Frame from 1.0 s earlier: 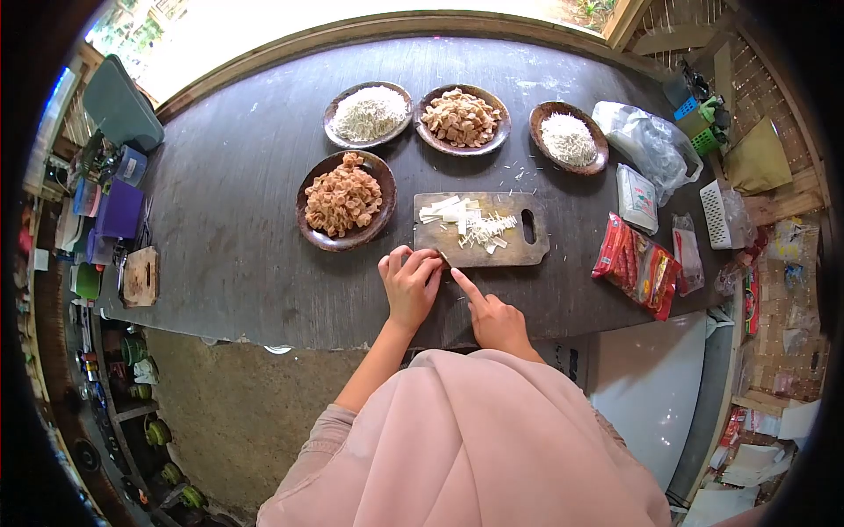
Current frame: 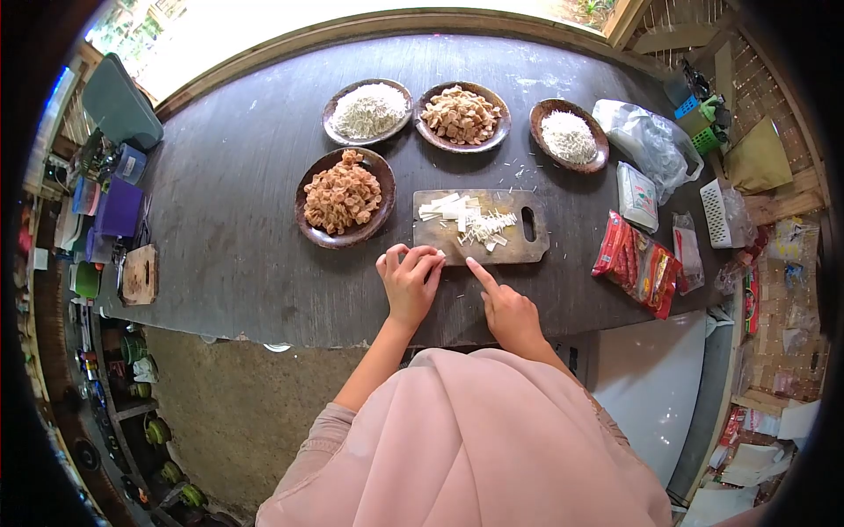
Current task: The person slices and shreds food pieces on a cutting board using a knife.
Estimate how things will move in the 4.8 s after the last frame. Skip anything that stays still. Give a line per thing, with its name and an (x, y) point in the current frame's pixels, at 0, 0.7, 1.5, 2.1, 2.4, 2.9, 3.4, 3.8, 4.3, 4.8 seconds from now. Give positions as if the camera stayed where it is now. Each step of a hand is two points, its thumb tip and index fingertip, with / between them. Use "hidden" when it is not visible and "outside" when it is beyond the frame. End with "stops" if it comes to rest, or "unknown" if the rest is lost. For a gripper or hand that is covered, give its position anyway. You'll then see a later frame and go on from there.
dark-handled knife: (472, 265) (458, 272) (450, 264) (464, 266) (458, 271) (458, 273) (451, 266) (450, 264) (586, 242) (559, 246)
right hand: (483, 298)/(472, 259) (471, 307)/(457, 268) (469, 302)/(452, 264) (476, 301)/(465, 262) (468, 307)/(459, 267) (467, 312)/(457, 271) (462, 304)/(451, 265) (467, 300)/(453, 262) (568, 262)/(588, 222) (382, 287)/(383, 271)

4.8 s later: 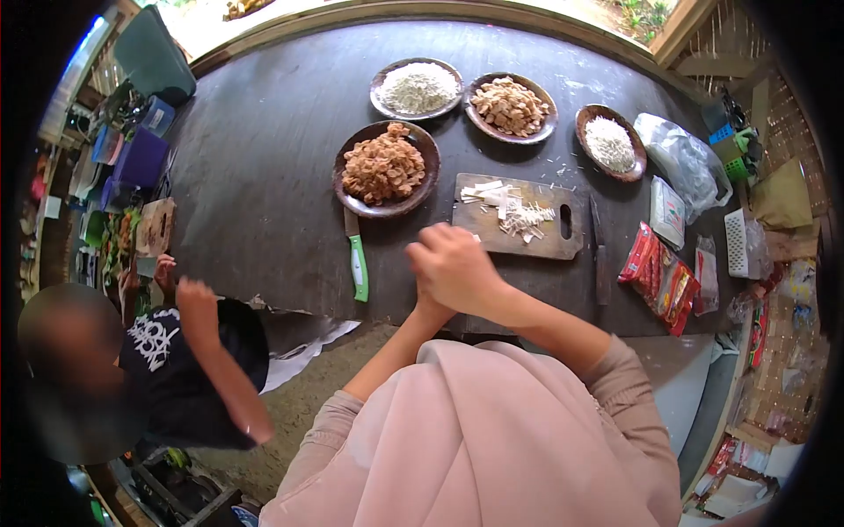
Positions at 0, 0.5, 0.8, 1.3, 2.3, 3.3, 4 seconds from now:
green-handled knife: (355, 245) (349, 236) (379, 264) (523, 268) (497, 274) (494, 273) (510, 277)
left hand: (476, 264)/(476, 242) (473, 271)/(475, 243) (471, 270)/(474, 242) (473, 249)/(476, 241) stops
right hand: (417, 263)/(421, 247) (355, 270)/(360, 242) (399, 280)/(408, 251) (530, 303)/(539, 262) (507, 322)/(504, 276) (507, 325)/(498, 278) (510, 309)/(522, 268)

